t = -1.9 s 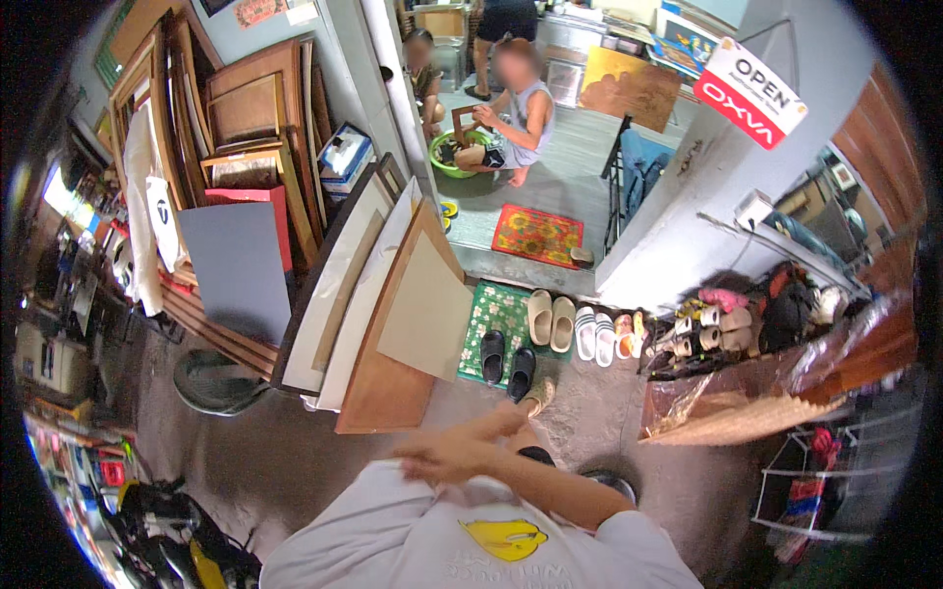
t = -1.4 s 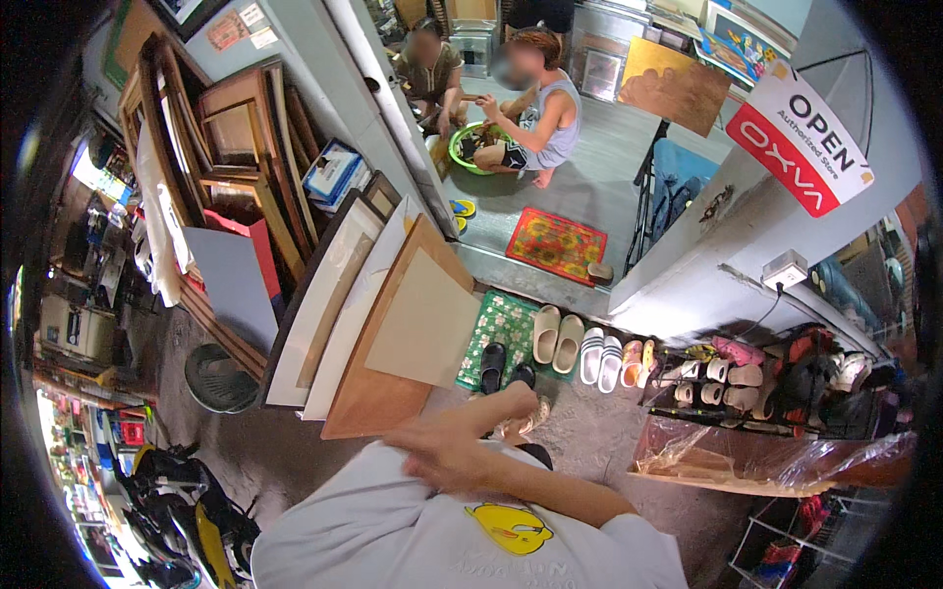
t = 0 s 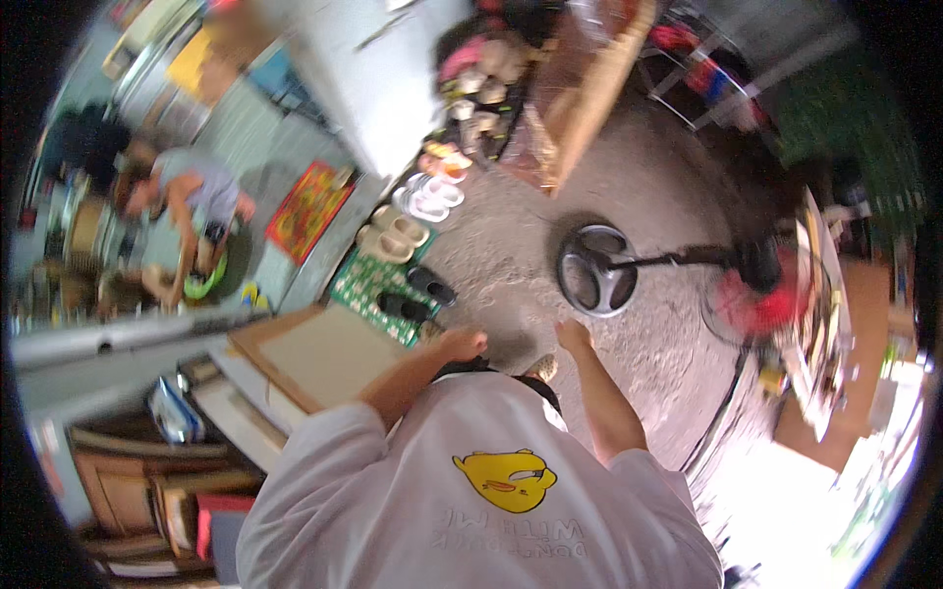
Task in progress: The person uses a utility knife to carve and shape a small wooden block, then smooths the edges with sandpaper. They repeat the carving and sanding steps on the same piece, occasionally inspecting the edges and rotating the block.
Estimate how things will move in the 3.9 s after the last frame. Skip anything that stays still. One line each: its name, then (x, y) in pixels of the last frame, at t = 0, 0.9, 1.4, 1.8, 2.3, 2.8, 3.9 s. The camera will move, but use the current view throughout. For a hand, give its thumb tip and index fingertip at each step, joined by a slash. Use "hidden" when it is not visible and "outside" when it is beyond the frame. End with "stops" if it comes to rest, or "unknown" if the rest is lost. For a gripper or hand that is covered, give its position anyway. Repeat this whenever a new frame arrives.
left hand: (477, 351)/(473, 346) (630, 420)/(621, 421) (672, 366)/(664, 361) (706, 350)/(699, 349) (719, 361)/(712, 358) (727, 350)/(717, 349) (724, 376)/(719, 374)
right hand: (546, 322)/(553, 324) (605, 450)/(596, 450) (650, 454)/(643, 454) (687, 441)/(680, 441) (721, 443)/(714, 443) (741, 411)/(734, 413) (809, 360)/(805, 362)

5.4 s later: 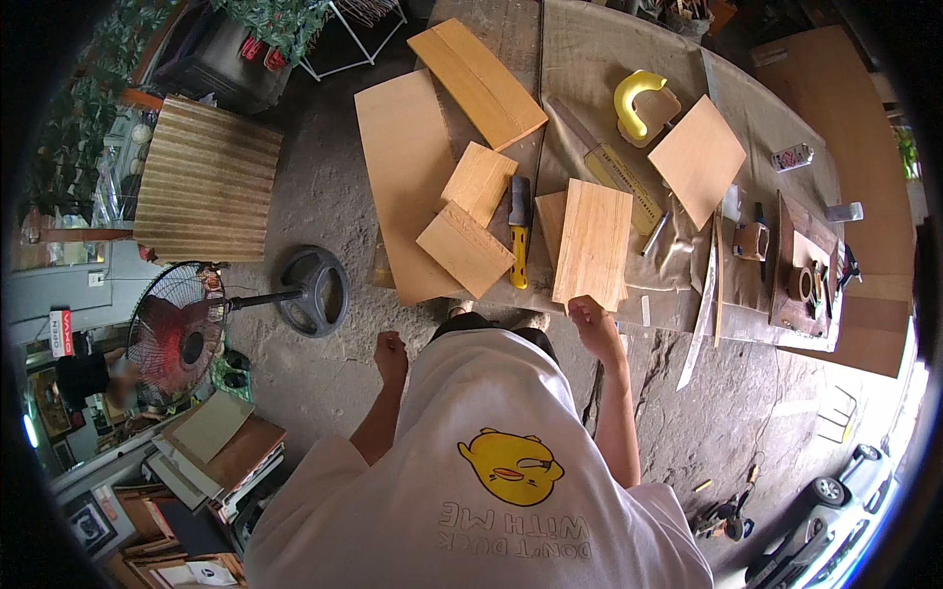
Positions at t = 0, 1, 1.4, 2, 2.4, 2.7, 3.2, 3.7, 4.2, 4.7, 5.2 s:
small wooden board: (464, 249) (449, 245) (425, 269) (374, 284) (365, 222) (388, 202) (399, 207) (373, 240) (369, 237) (375, 252) (379, 253)
rectangular wooden plank: (594, 243) (580, 238) (593, 245) (469, 238) (437, 235) (443, 234) (448, 232) (452, 234) (463, 243) (455, 225) (444, 202)
left hand: (398, 337)/(399, 335) (443, 232)/(437, 231) (391, 258)/(418, 253) (357, 275)/(392, 259) (394, 223)/(416, 209) (415, 222)/(445, 187) (416, 231)/(438, 194) (432, 227)/(436, 206) (431, 227)/(433, 209) (414, 222)/(415, 207) (408, 218)/(398, 195)
right hand: (573, 305)/(572, 305) (577, 253)/(620, 249) (613, 245)/(627, 251) (498, 248)/(511, 236) (471, 271)/(480, 256) (478, 266)/(487, 249) (483, 265)/(491, 247) (476, 260)/(496, 239) (510, 292)/(538, 266) (469, 249)/(474, 235) (466, 214)/(469, 195)

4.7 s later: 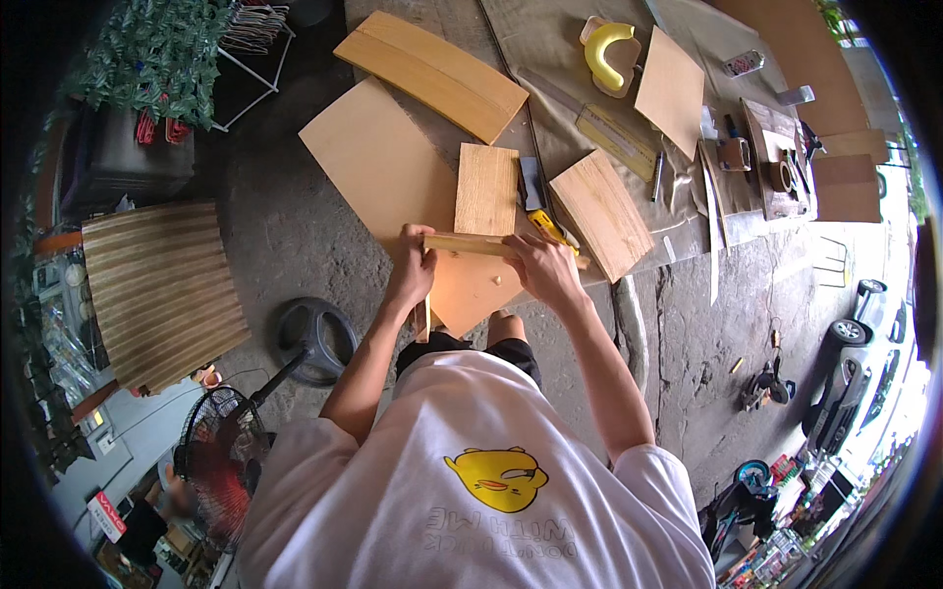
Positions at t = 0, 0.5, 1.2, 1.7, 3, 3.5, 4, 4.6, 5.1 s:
small wooden board: (424, 306) (436, 304) (432, 299) (429, 301) (434, 298) (437, 311) (427, 296) (423, 302) (443, 275)
rectangular wooden plank: (498, 246) (476, 222) (488, 213) (483, 213) (491, 212) (493, 213) (481, 206) (447, 206) (467, 173)
rectangular wooden plank: (601, 214) (601, 214) (603, 214) (616, 225) (508, 308) (514, 316) (508, 298) (512, 306) (515, 295)
left hand: (430, 249)/(426, 233) (425, 249)/(403, 228) (426, 244)/(410, 227) (423, 244)/(404, 228) (426, 239)/(410, 222) (439, 244)/(422, 228) (419, 229)/(407, 222) (395, 250)/(386, 245) (408, 218)/(403, 208)
right hand: (509, 260)/(508, 243) (491, 225)/(486, 204) (606, 219)/(637, 194) (631, 231)/(638, 228) (536, 312)/(530, 305) (542, 319)/(533, 312) (536, 298)/(524, 289) (538, 303)/(530, 299) (541, 289)/(533, 284)

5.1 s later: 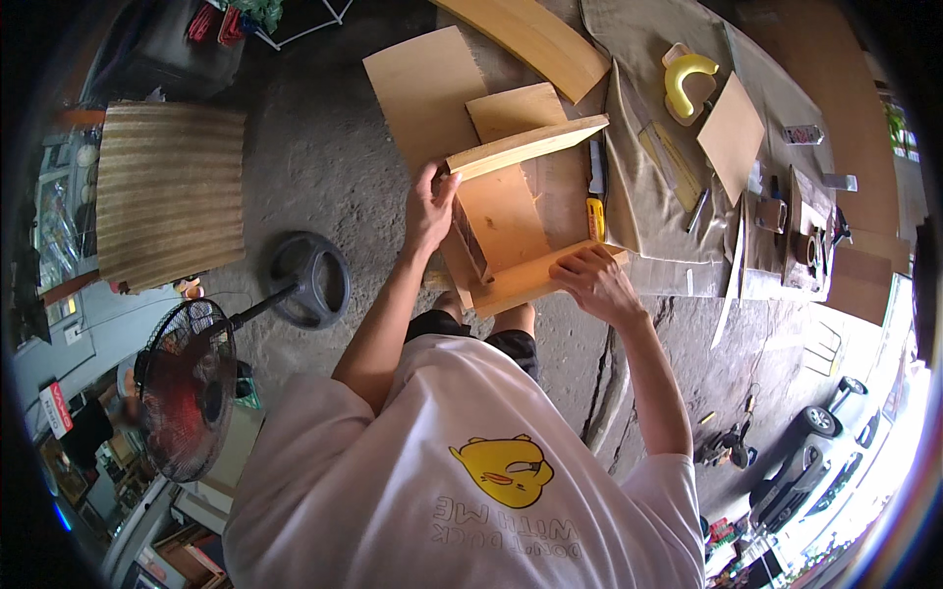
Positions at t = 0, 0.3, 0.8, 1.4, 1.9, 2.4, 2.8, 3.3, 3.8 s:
left hand: (454, 172)/(451, 161) (447, 171)/(445, 160) (447, 176)/(443, 166) (467, 208)/(430, 170) (476, 209)/(445, 175) (472, 191)/(442, 161) (471, 191)/(448, 170) (480, 195)/(448, 164) (340, 195)/(346, 199)
right hand: (566, 281)/(561, 275) (568, 275)/(560, 261) (556, 275)/(553, 233) (505, 145)/(499, 126) (512, 159)/(505, 139) (525, 252)/(527, 200) (549, 285)/(541, 278) (547, 281)/(539, 263) (583, 284)/(600, 248)

